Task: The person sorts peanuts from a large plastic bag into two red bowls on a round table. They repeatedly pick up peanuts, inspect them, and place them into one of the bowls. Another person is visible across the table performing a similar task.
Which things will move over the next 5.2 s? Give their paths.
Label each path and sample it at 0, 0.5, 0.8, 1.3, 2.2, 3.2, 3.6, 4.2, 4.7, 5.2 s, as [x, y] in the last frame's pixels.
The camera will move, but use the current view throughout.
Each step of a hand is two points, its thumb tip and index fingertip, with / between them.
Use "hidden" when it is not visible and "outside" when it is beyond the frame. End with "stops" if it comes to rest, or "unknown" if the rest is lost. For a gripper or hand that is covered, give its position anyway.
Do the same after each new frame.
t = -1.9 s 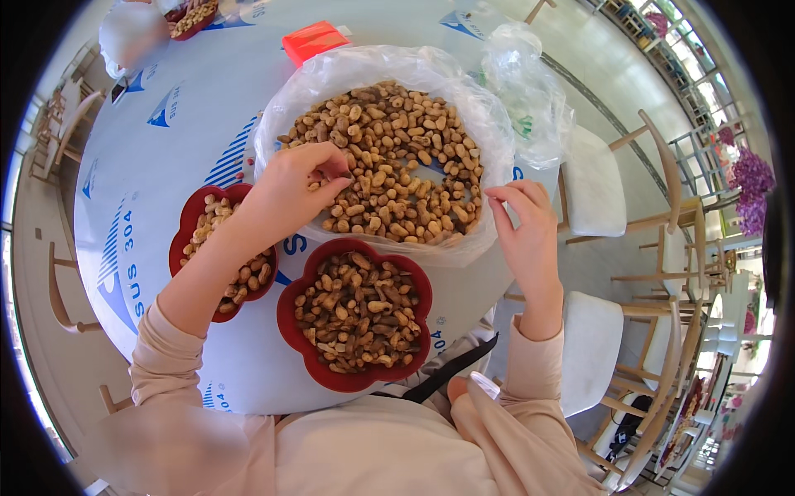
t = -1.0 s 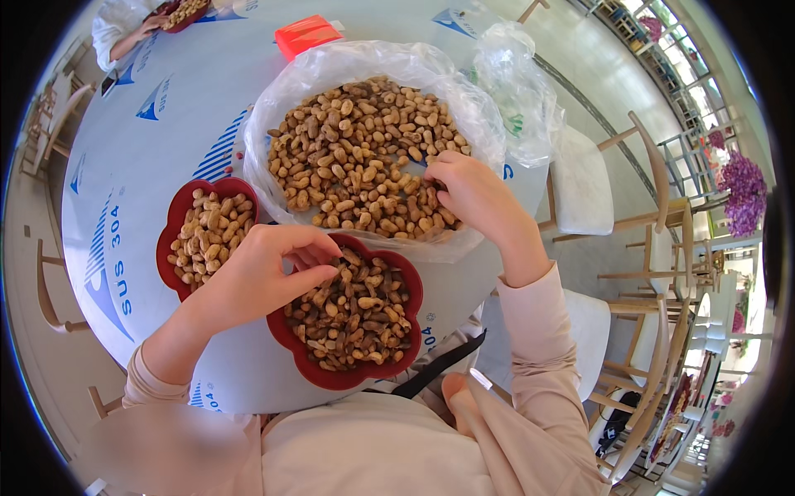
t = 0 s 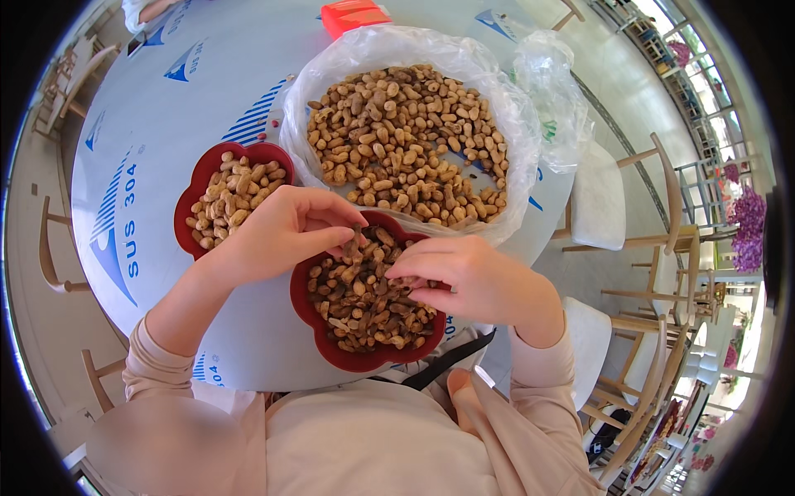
left hand: [347, 236]/[361, 228] [385, 229]/[397, 212] [381, 196]/[396, 184] [380, 203]/[391, 190] [372, 201]/[382, 188] [419, 209]/[438, 199] [391, 164]/[394, 155] [411, 183]/[417, 174] [401, 167]/[414, 162] [411, 183]/[407, 175]
right hand: [416, 295]/[394, 277] [491, 175]/[487, 167] [503, 174]/[498, 167] [490, 182]/[479, 171] [473, 176]/[468, 171] [472, 173]/[467, 166] [468, 174]/[471, 169] [431, 196]/[435, 180] [454, 216]/[460, 192] [435, 184]/[436, 174]

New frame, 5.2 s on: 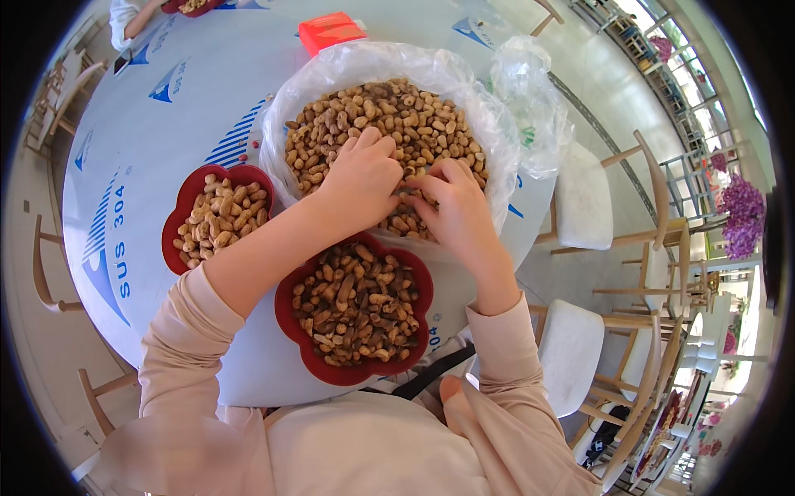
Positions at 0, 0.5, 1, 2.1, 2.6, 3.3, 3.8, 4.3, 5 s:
tan peanut in shell: hidden hidden hidden [388, 238] [335, 197] [335, 191] [330, 187] [323, 183] [332, 188]
thin pale peanut shell scrap: hidden [399, 192] [343, 241] hidden hidden hidden hidden hidden hidden
left hand: [392, 197]/[387, 190] [385, 190]/[387, 186] [321, 243]/[323, 233] [377, 211]/[407, 213] [318, 174]/[347, 170] [319, 173]/[347, 163] [313, 168]/[342, 157] [305, 165]/[335, 154] unknown
right hand: [415, 198]/[415, 188] [411, 203]/[413, 196] [417, 208]/[417, 201] [434, 252]/[441, 225] [451, 273]/[449, 258] [470, 219]/[465, 203] [444, 220]/[443, 208] [438, 254]/[435, 234] [468, 230]/[469, 221]

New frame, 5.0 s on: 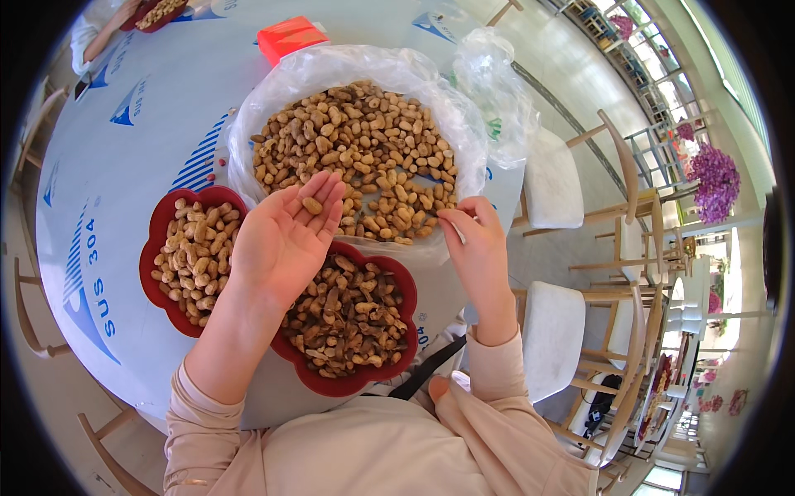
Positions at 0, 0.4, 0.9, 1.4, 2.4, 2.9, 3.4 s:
tan peanut in shell: [305, 201] [311, 204] [312, 204] [312, 197] [285, 180] [271, 172] [273, 174]
dark brown peanut: hidden hidden [421, 206] [416, 226] hidden hidden hidden
right hand: [443, 227]/[443, 218] [441, 223]/[441, 211] [429, 213]/[424, 202] [413, 239]/[414, 222] [425, 156]/[418, 137] [361, 227]/[334, 211] [366, 232]/[337, 191]

